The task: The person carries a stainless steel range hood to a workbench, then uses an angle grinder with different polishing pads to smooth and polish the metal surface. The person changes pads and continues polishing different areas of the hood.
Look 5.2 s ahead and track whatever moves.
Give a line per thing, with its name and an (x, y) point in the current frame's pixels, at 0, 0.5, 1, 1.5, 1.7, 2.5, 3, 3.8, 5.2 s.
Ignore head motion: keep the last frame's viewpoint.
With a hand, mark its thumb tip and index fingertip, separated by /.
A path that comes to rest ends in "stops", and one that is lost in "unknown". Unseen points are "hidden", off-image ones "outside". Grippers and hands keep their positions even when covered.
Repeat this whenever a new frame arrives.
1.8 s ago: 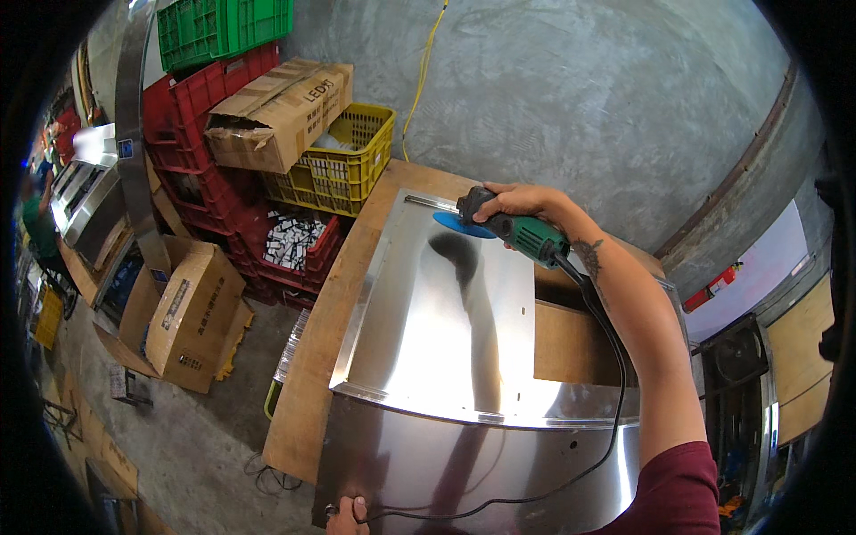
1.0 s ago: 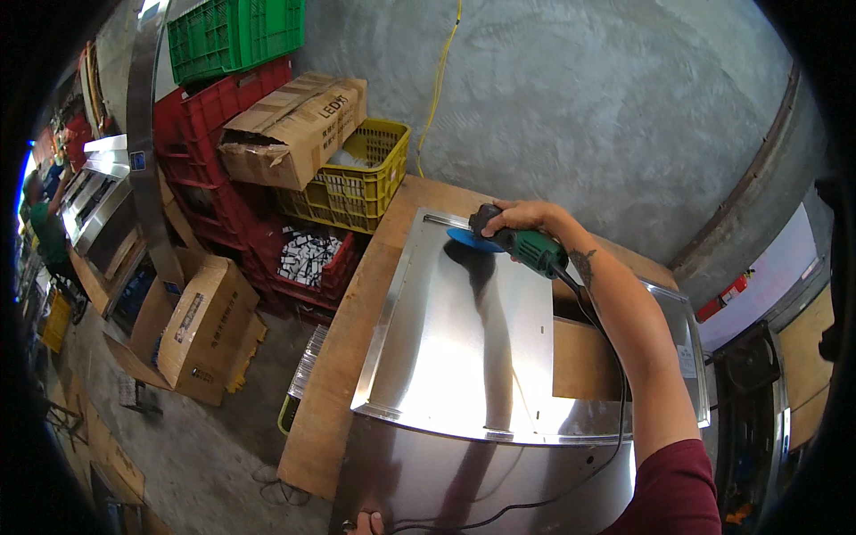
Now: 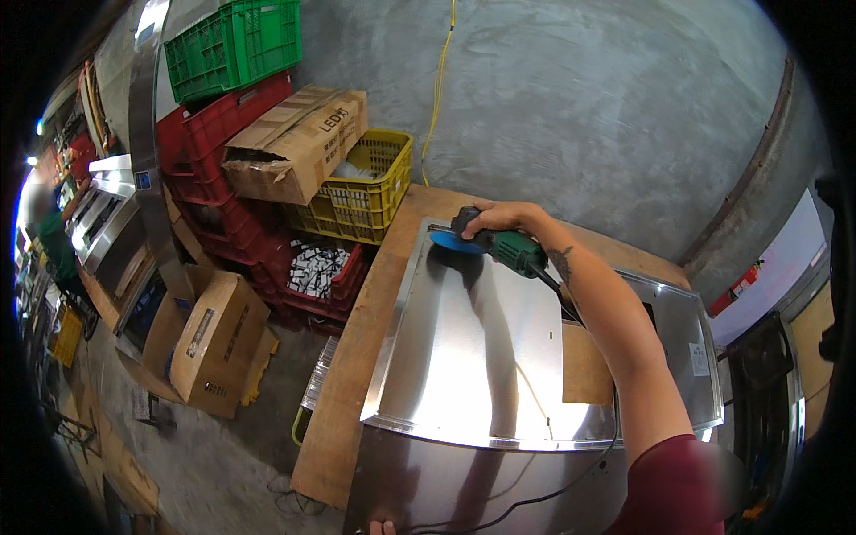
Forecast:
green and black angle grinder with blue disc: (492, 242) (509, 246) (555, 259) (602, 274) (612, 277) (662, 297) (684, 303) (704, 310) (674, 355)
left hand: (388, 525)/(385, 527) outside outside outside outside (584, 532)/outside (595, 526)/outside (609, 518)/(592, 529) outside
right hand: (466, 239)/(469, 229) (483, 241)/(487, 229) (537, 255)/(533, 245) (593, 270)/(583, 248) (604, 276)/(594, 249) (660, 297)/(646, 266) (682, 302)/(670, 274) (701, 309)/(694, 284) (675, 374)/(676, 312)

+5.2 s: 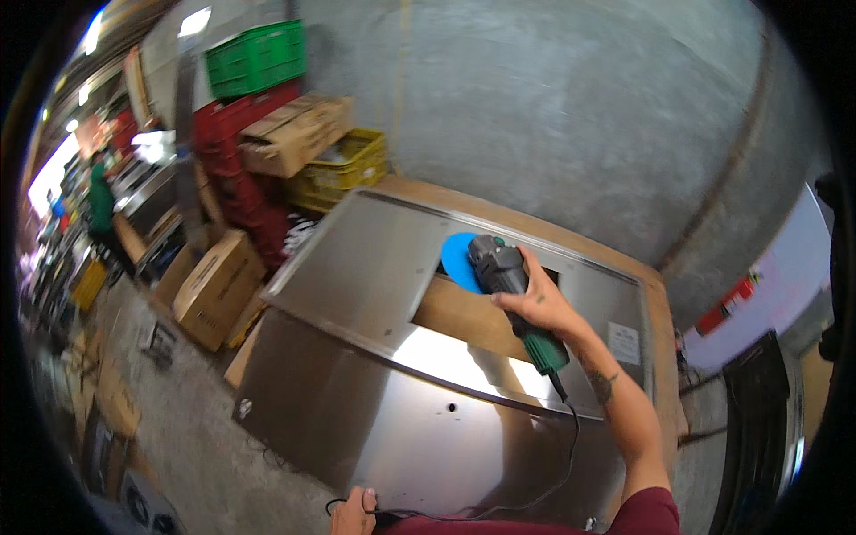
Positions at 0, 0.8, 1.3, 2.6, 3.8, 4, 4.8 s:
green and black angle grinder with blue disc: (508, 286) (304, 285) (296, 289) (314, 301) (422, 342) (441, 349) (551, 380)
left hand: (372, 492)/(367, 500) (326, 461)/(307, 466) (327, 461)/(307, 466) (324, 471)/(315, 482) outside outside outside
right hand: (498, 300)/(519, 246) (315, 313)/(304, 257) (309, 314)/(296, 260) (330, 328)/(314, 272) (438, 369)/(425, 311) (455, 376)/(443, 317) (558, 403)/(560, 352)

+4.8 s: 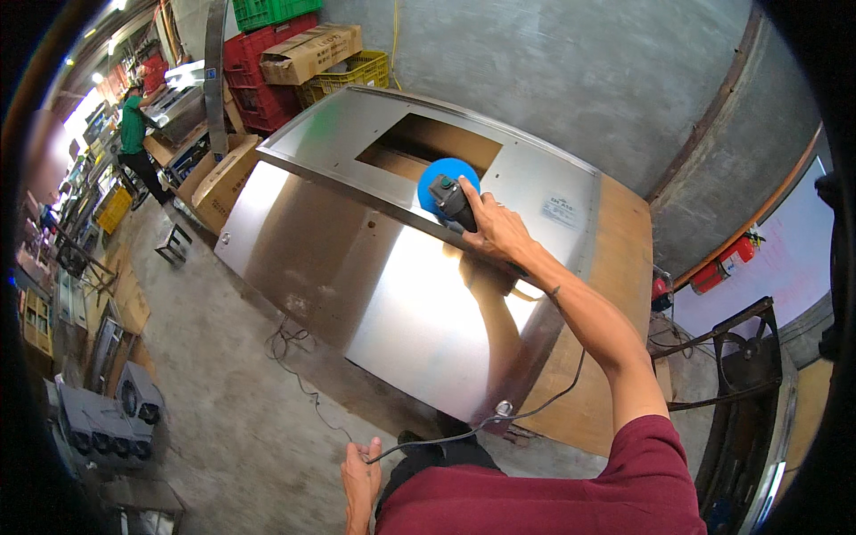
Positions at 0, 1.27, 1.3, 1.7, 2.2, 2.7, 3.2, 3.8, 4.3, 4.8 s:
green and black angle grinder with blue disc: (457, 207) (570, 270) (571, 270) (581, 272) (607, 249) (371, 368) (244, 427) (205, 384) (215, 380) (260, 357)
left hand: (376, 442)/(364, 454) (482, 447)/(465, 461) (484, 448)/(466, 461) (489, 442)/(472, 455) (438, 500)/(438, 477) (422, 463)/(377, 447) (287, 494)/(290, 473) (241, 440)/(212, 430) (214, 385)/(233, 375) (261, 355)/(267, 346)
right hand: (468, 238)/(465, 179) (578, 297)/(580, 242) (580, 299)/(582, 244) (589, 299)/(592, 245) (598, 261)/(629, 207) (356, 365)/(382, 306) (233, 432)/(252, 387) (192, 404)/(211, 391) (208, 394)/(223, 383) (267, 383)/(278, 362)

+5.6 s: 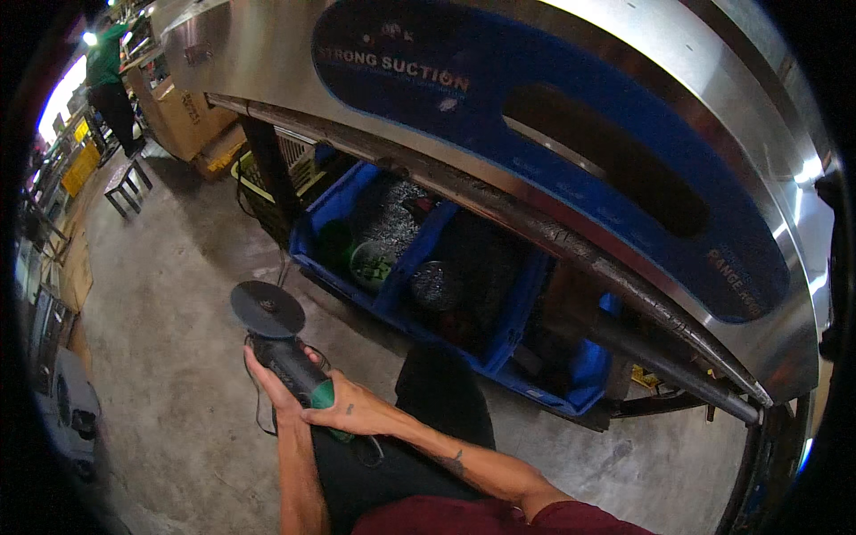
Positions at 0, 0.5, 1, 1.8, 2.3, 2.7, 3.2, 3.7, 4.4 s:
green and black angle grinder with blue disc: (289, 364) (303, 360) (296, 370) (296, 372) (314, 377) (355, 399) (360, 401) (358, 386) (362, 406)
left hand: (248, 344)/(292, 339) (267, 331)/(304, 336) (260, 342)/(292, 338) (260, 342)/(295, 339) (274, 339)/(319, 344) (311, 354)/(363, 364) (317, 358)/(367, 367) (316, 365)/(357, 343) (310, 368)/(351, 356)
right hand: (304, 416)/(328, 385) (325, 400)/(343, 372) (557, 369)/(565, 360) (561, 351)/(570, 342) (535, 335)/(539, 323) (415, 317)/(413, 302) (403, 358)/(403, 341) (332, 363)/(373, 313) (405, 391)/(395, 334)

